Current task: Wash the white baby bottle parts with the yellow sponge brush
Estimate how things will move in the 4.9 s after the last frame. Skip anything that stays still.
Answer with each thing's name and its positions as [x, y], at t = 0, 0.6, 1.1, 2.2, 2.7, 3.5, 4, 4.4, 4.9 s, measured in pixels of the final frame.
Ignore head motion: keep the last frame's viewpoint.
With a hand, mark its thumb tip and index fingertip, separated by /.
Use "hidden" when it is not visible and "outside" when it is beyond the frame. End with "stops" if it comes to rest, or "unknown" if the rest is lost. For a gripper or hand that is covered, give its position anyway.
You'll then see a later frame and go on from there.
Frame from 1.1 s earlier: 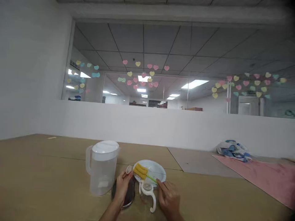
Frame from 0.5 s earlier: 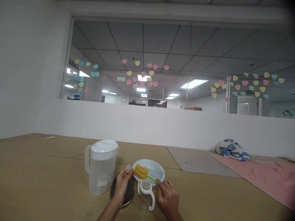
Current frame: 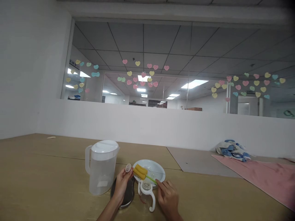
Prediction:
yellow sponge brush with green handle: [146, 175] [147, 176] [148, 173] [157, 168] [157, 168] [156, 169] [146, 176] stops
small round translucent bottle part: [128, 168] [128, 168] [129, 166] [131, 177] hidden hidden hidden hidden hidden
clear bottle cap: hidden hidden hidden hidden hidden [142, 169] [137, 170] stops
left hand: [132, 170]/[133, 167] [133, 170]/[132, 169] [132, 169]/[133, 167] [129, 179]/[128, 183] [132, 172]/[135, 170] [142, 171]/[144, 166] [134, 176]/[136, 167] [134, 178]/[135, 168] [135, 179]/[135, 169]
right hand: [161, 186]/[155, 181] [161, 184]/[157, 181] [162, 184]/[157, 180] [168, 182]/[165, 178] [167, 182]/[164, 177] [167, 182]/[164, 178] [161, 187]/[156, 183] [160, 189]/[156, 185] [159, 186]/[156, 182]

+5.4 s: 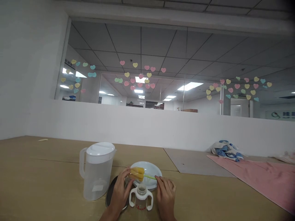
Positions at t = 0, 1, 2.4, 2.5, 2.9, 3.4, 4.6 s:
yellow sponge brush with green handle: [143, 176] [147, 169] [151, 177] [151, 176] [157, 170] [151, 176] [156, 168]
clear bottle cap: [133, 173] [127, 179] stops
left hand: [131, 180]/[130, 172] [120, 179]/[127, 170] [124, 182]/[130, 177] [125, 182]/[130, 177] [126, 182]/[131, 178] [126, 182]/[131, 178] [142, 177]/[146, 175]
right hand: [160, 184]/[156, 177] [160, 181]/[158, 175] [163, 184]/[159, 180] [163, 184]/[160, 180] [167, 185]/[162, 180] [164, 186]/[159, 185] [169, 183]/[167, 180]

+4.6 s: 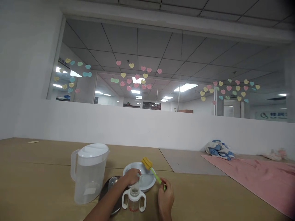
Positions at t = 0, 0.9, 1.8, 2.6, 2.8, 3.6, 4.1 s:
yellow sponge brush with green handle: [151, 169] [137, 173] [138, 176] [150, 168] [140, 175] [136, 180] [137, 179]
clear silicone bottle nipple: [139, 176] [126, 175] [123, 172] [124, 172] [125, 173] [122, 173] [122, 173]
left hand: [136, 178]/[141, 176] [121, 177]/[124, 170] [119, 176]/[123, 168] [119, 176]/[123, 168] [119, 177]/[124, 169] [119, 176]/[123, 170] [118, 176]/[122, 169]
right hand: [164, 184]/[161, 180] [152, 184]/[149, 180] [152, 184]/[151, 182] [159, 181]/[159, 180] [153, 185]/[153, 182] [152, 186]/[151, 185] [153, 186]/[151, 185]

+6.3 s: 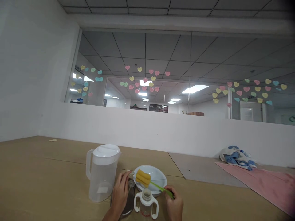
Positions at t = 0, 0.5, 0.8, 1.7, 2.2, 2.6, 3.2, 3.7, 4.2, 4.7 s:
yellow sponge brush with green handle: [150, 182] [151, 180] [149, 181] [148, 183] [150, 181] [152, 180] [155, 178] [157, 177] [148, 182] [155, 174]
clear silicone bottle nipple: [131, 174] [131, 173] [139, 179] [136, 178] [133, 176] [135, 177] [133, 179] [135, 176] stops
left hand: [127, 179]/[131, 172] [126, 178]/[131, 172] [133, 187]/[140, 181] [131, 184]/[137, 179] [130, 180]/[132, 172] [132, 182]/[134, 175] [134, 180]/[134, 178] [134, 180]/[133, 175] [133, 180]/[133, 180] [134, 181]/[133, 182]

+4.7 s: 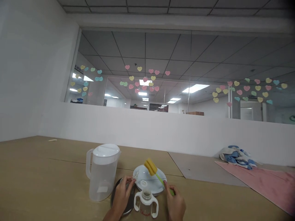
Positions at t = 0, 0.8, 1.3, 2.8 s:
yellow sponge brush with green handle: [155, 173] [148, 179] [151, 178] [146, 186]
left hand: [134, 180]/[133, 181] [132, 179]/[133, 178] [131, 179]/[132, 178] [128, 179]/[130, 179]

